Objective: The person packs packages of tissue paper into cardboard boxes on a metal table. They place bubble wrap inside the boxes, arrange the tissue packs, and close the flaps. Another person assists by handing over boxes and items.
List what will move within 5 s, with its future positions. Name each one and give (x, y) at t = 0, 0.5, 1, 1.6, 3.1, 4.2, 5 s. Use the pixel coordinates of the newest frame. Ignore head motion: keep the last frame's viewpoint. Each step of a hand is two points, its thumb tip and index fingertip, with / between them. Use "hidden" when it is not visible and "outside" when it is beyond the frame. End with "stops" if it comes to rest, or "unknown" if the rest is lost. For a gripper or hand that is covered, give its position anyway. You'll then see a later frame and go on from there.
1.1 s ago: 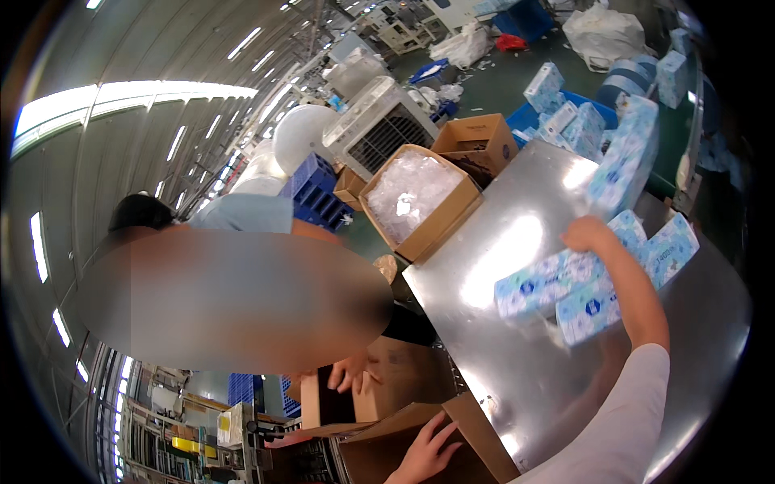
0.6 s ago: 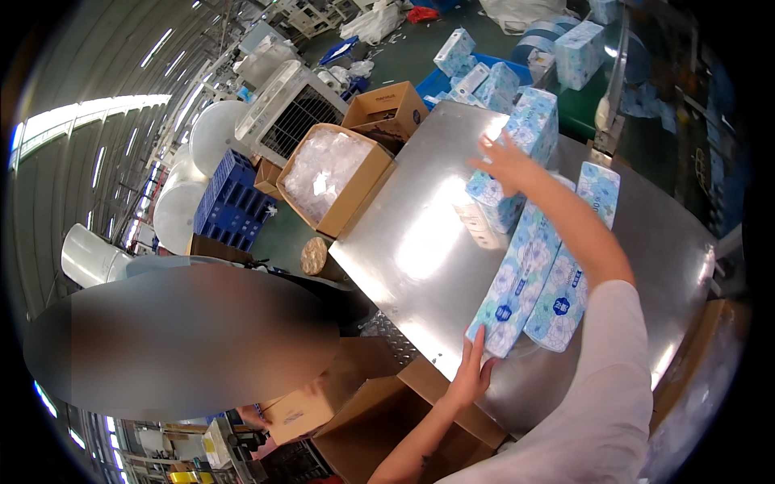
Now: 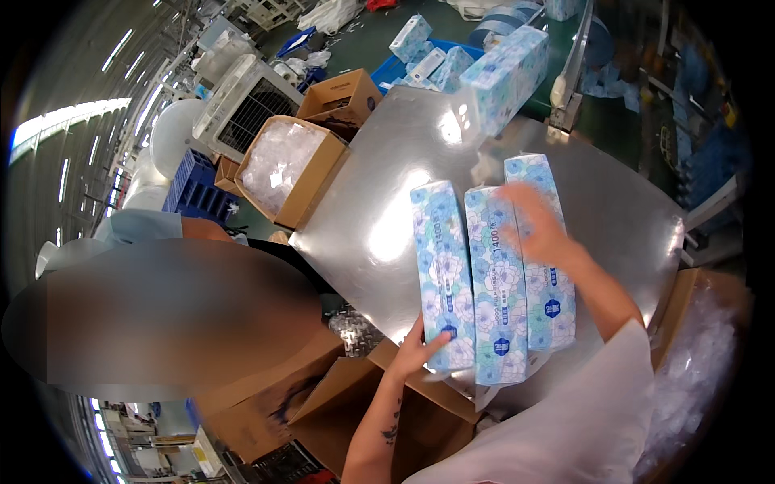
blue floral tissue pack: (544, 254) (537, 265) (439, 378) (385, 411) (411, 407) stops
blue floral tissue pack: (498, 286) (490, 301) (385, 434) (366, 435) (398, 419) stops
blue floral tissue pack: (442, 276) (448, 313) (341, 473) (354, 452) (383, 429) stops
small clear plastic piece: hidden hidden hidden hidden hidden (672, 405) (439, 420)
left hand: (449, 336)/(435, 306) (437, 323)/(422, 300) outside/(365, 480) (369, 439)/(349, 436) (431, 371)/(421, 363) (358, 452)/(357, 441) (379, 453)/(380, 442)
right hand: (507, 247)/(497, 222) (544, 252)/(522, 259) (422, 402)/(413, 402) (381, 438)/(362, 426) (661, 392)/(666, 390) (692, 394)/(688, 393) (462, 432)/(463, 429)

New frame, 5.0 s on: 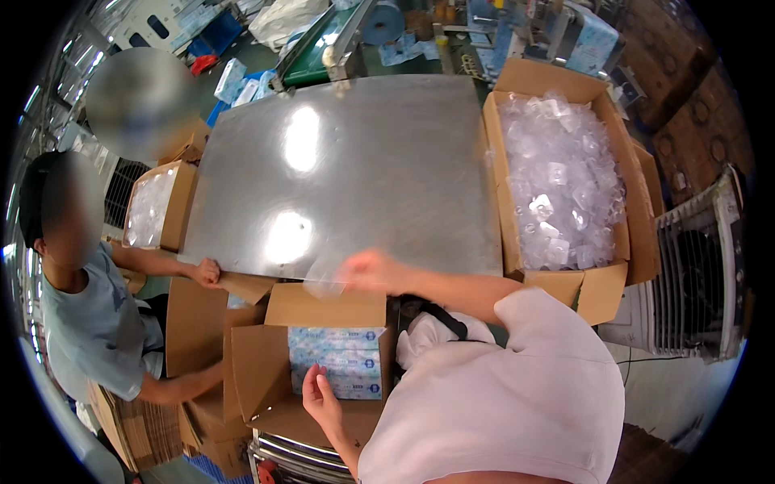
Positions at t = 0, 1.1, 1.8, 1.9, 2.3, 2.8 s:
blue floral tissue pack: hidden hidden (287, 47) (287, 47) (279, 89) (258, 136)
left hand: (320, 376)/(315, 367) (289, 373)/(278, 372) (351, 362)/(333, 365) (355, 363)/(336, 367) (357, 356)/(339, 359) (348, 316)/(320, 316)
right hand: (351, 275)/(356, 280) (355, 281)/(337, 268) (291, 143)/(288, 128) (282, 129)/(278, 115) (254, 143)/(244, 134) (308, 206)/(305, 203)

